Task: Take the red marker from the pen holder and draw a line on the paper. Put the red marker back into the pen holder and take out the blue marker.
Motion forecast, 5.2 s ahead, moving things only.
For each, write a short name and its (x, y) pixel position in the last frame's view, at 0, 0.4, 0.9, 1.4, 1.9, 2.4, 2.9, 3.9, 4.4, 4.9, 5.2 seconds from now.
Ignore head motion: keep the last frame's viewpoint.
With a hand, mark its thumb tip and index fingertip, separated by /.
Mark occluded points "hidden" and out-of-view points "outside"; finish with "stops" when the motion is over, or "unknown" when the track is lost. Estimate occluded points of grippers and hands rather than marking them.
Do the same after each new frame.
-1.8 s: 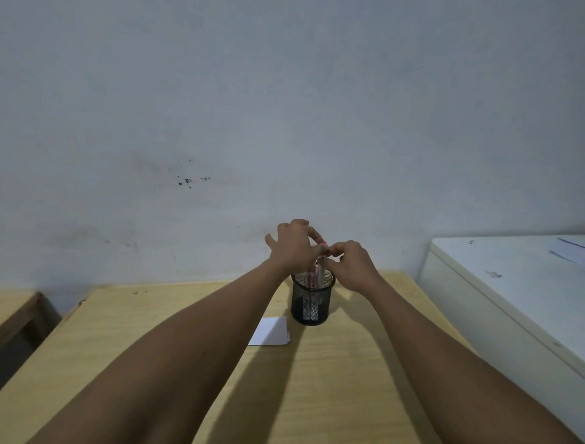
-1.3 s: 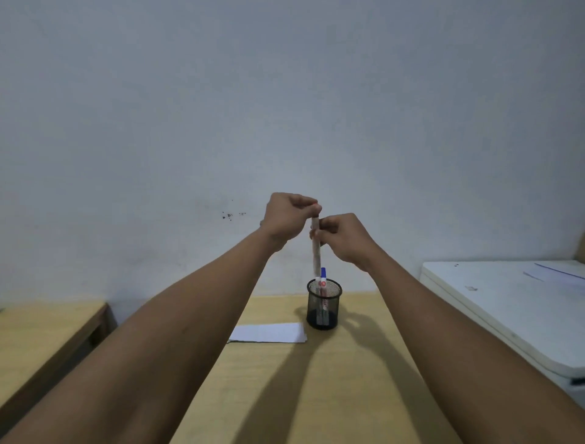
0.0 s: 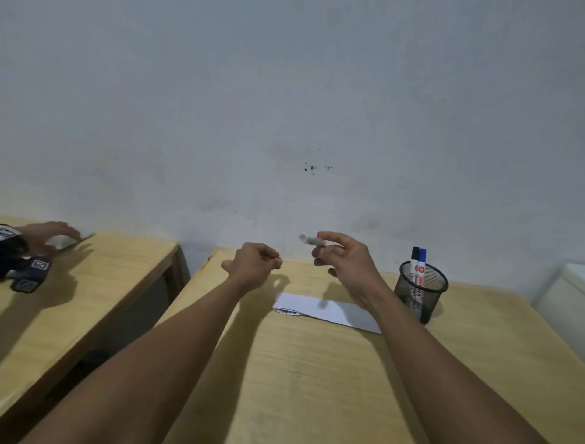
red marker: (316, 242) (308, 246) (300, 270) (302, 280) (301, 281) (300, 282) (299, 281) (329, 261) (396, 248) (512, 252) (469, 229)
red marker cap: hidden (271, 285) (267, 285) (267, 285) (267, 285) (267, 285) (267, 285) (269, 282) (325, 249) (421, 246) (454, 219)
left hand: (282, 256)/(280, 258) (271, 278)/(270, 282) (276, 299)/(267, 295) (275, 304)/(265, 296) (276, 311)/(266, 297) (276, 310)/(266, 296) (276, 311)/(266, 297) (274, 279)/(270, 278) (322, 245)/(326, 251) (421, 249)/(416, 245) (479, 223)/(463, 221)
right hand: (319, 249)/(318, 237) (298, 258)/(300, 261) (283, 282)/(285, 279) (284, 288)/(284, 288) (283, 288)/(284, 289) (281, 292)/(281, 294) (281, 291)/(281, 294) (309, 262)/(308, 265) (363, 243)/(357, 247) (444, 230)/(428, 247) (473, 227)/(535, 223)

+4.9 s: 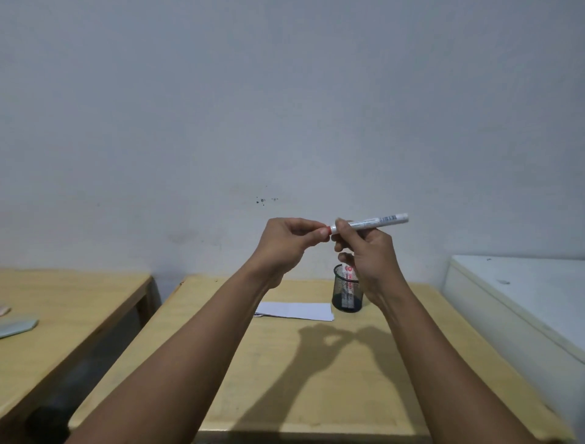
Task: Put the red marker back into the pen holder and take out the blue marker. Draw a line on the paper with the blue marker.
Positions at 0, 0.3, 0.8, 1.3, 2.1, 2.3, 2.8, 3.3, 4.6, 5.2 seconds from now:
red marker: (366, 224) (349, 217) (370, 242) (359, 266) (350, 280) stops
blue marker: (351, 286) (351, 286) (351, 286) (349, 280) (348, 213) (360, 193) (322, 213) (289, 249) (272, 289) (268, 288)
red marker cap: (326, 231) (341, 212) (376, 221) (360, 250) (349, 258) stops
blue marker cap: (349, 258) (349, 258) (349, 258) (350, 261) (337, 193) (327, 191) (286, 208) (236, 250) (231, 292) (231, 292)
left hand: (326, 232)/(326, 232) (355, 212)/(349, 213) (360, 224)/(351, 220) (351, 251)/(346, 254) (335, 186)/(342, 192) (323, 186)/(326, 197) (291, 198)/(291, 211) (247, 248)/(243, 246) (248, 306)/(240, 301) (247, 305)/(240, 305)
right hand: (338, 219)/(331, 231) (358, 217)/(405, 214) (370, 234)/(373, 223) (357, 259)/(358, 242) (354, 229)/(358, 220) (365, 199)/(366, 193) (302, 212)/(305, 206) (271, 252)/(275, 245) (254, 295)/(256, 295) (250, 294)/(251, 297)

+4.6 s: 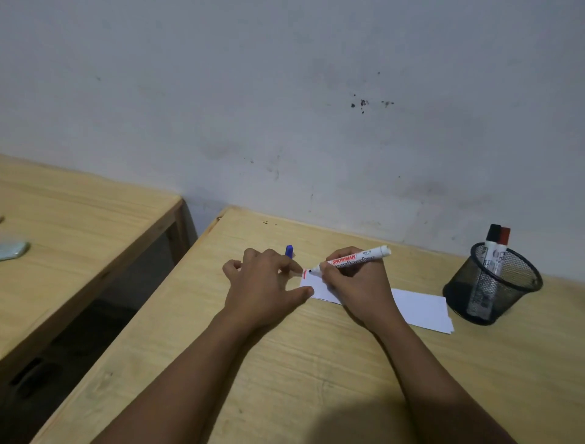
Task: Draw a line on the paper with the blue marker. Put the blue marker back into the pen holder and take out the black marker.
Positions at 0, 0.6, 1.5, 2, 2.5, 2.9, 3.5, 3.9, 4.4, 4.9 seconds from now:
blue marker: (352, 260) (346, 257) (347, 259) (370, 257) (364, 261) (419, 217) outside outside (568, 244) (499, 271)
blue marker cap: (289, 251) (289, 251) (289, 251) (289, 251) (288, 245) (330, 202) outside outside outside (531, 238)
left hand: (314, 282)/(301, 269) (313, 281)/(300, 274) (312, 282)/(300, 274) (311, 268)/(295, 269) (287, 241)/(290, 244) (323, 191)/(329, 197) outside outside (543, 223)/(513, 203) (504, 230)/(493, 216)
right hand: (324, 266)/(327, 265) (319, 263)/(320, 268) (317, 268)/(320, 273) (337, 254)/(343, 256) (331, 251)/(340, 256) (382, 205)/(386, 207) outside outside outside (529, 242)/(526, 219)

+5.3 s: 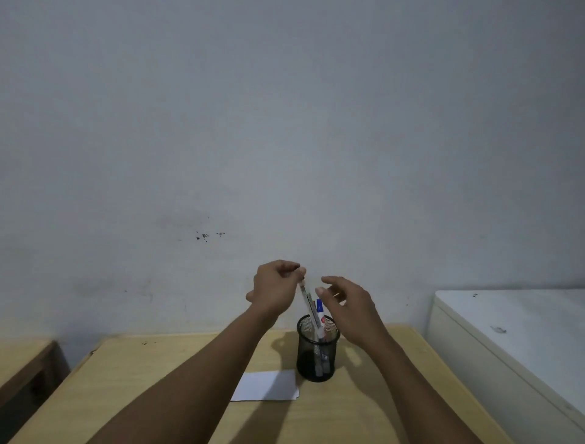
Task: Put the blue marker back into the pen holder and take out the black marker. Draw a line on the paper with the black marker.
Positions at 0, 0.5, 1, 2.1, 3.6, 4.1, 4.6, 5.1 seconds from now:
black marker: (310, 305) (315, 263) (277, 278) (237, 321) (215, 346) stops
black marker cap: (300, 276) (264, 257) (229, 268) hidden (160, 366) stops
left hand: (306, 265)/(305, 267) (270, 246)/(271, 261) (236, 247)/(234, 269) (177, 320)/(175, 320) (175, 390)/(174, 383) stops
right hand: (316, 287)/(319, 280) (284, 253)/(284, 247) (238, 274)/(244, 268) (212, 324)/(219, 314) (192, 360)/(196, 359) (192, 361)/(196, 360) (192, 364)/(195, 365) (191, 367)/(193, 369)

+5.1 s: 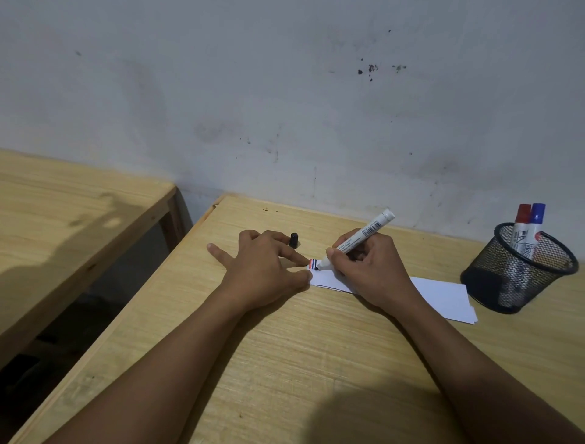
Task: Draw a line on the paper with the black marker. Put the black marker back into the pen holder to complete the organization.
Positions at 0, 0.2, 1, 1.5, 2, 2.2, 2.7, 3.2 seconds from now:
black marker: (356, 238) (358, 237) (438, 197) outside hidden hidden hidden outside
black marker cap: (293, 240) (293, 240) (352, 193) (456, 108) hidden hidden hidden outside
left hand: (312, 272)/(308, 262) (312, 272)/(308, 262) (292, 231)/(297, 232) (459, 75)/(447, 104) unknown
right hand: (330, 250)/(332, 253) (334, 246)/(335, 249) (400, 197)/(399, 205) outside unknown

